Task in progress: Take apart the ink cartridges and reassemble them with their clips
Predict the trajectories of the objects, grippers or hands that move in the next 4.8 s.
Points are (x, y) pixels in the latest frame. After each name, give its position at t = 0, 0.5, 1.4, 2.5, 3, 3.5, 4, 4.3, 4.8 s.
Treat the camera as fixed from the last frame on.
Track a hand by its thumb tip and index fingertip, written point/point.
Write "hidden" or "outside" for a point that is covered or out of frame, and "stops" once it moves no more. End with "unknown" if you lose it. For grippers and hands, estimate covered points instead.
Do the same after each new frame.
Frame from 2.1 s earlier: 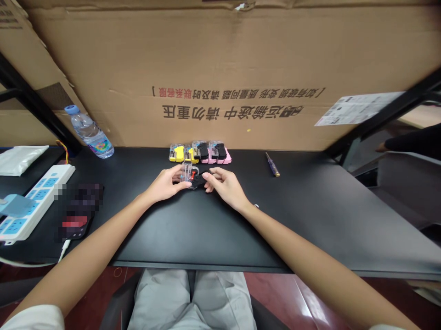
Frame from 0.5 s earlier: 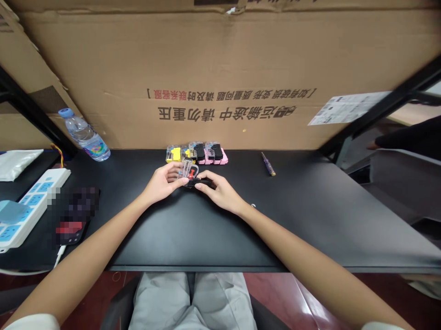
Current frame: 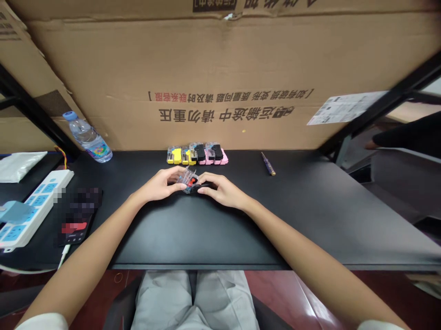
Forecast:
black and clear cartridge: (192, 182) (190, 178) (195, 175) (195, 178) (195, 185) (194, 162) (191, 165) (191, 164) (172, 156)
left hand: (189, 187)/(190, 176) (186, 183)/(187, 171) (192, 179)/(188, 170) (193, 183)/(188, 173) (189, 180)/(196, 171) (186, 170)/(184, 174) (190, 174)/(184, 177) (194, 176)/(186, 182) (170, 153)/(173, 168)
right hand: (197, 190)/(196, 189) (200, 183)/(199, 176) (198, 176)/(201, 171) (196, 179)/(198, 174) (202, 173)/(195, 166) (204, 172)/(205, 173) (199, 174)/(204, 178) (196, 176)/(197, 178) (190, 186)/(190, 190)

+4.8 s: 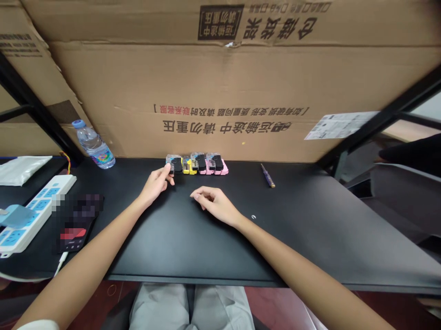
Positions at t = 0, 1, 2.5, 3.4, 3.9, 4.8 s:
black and clear cartridge: (174, 165) (179, 164) (179, 164) (179, 164) (178, 166) (194, 188)
pink and black cartridge: (216, 164) (217, 164) (207, 166) stops
left hand: (173, 162)/(174, 177) (175, 180)/(176, 164) (170, 180)/(163, 167) (171, 180)/(164, 167) (170, 175)/(178, 161) (194, 191)/(193, 186)
right hand: (192, 196)/(191, 200) (218, 177)/(222, 161) (213, 185)/(216, 164) (214, 184)/(216, 163) (215, 181)/(218, 163) (202, 194)/(197, 179)

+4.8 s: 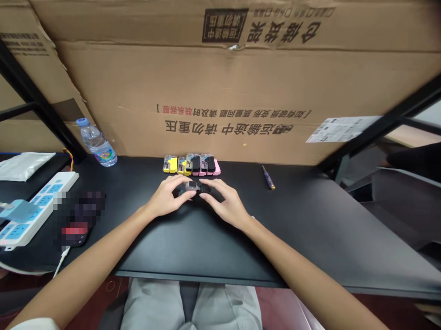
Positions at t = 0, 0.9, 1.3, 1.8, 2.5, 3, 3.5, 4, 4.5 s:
black and clear cartridge: (194, 187) (189, 191) (188, 191) (192, 199) (192, 199) (192, 200) (193, 201) (190, 194) (189, 194)
purple screwdriver: (268, 178) (267, 167) (267, 163) (222, 181) (220, 186) (218, 190) stops
left hand: (193, 190)/(193, 185) (191, 199)/(191, 187) (191, 199)/(189, 188) (190, 205)/(190, 197) (200, 211)/(197, 201) (199, 214)/(197, 202) (199, 216)/(199, 203) (198, 205)/(197, 192) (198, 206)/(197, 194)

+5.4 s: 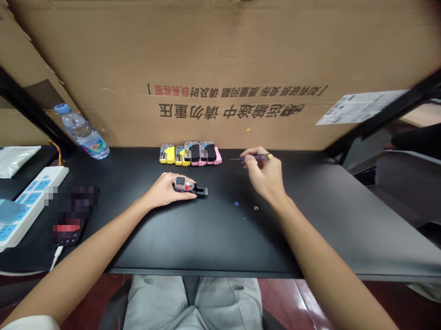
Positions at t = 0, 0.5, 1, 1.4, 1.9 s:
black and clear cartridge: (188, 187) (188, 183) (191, 188) (191, 158) (174, 152)
purple screwdriver: (253, 158) (240, 163) stops
left hand: (196, 197)/(195, 186) (196, 192)/(193, 179) (195, 183)/(198, 170) (165, 158)/(165, 147) (166, 163)/(166, 152)
right hand: (244, 157)/(239, 158) (227, 166)/(231, 156) (199, 179)/(200, 181) (197, 169)/(197, 163) (192, 158)/(189, 148)

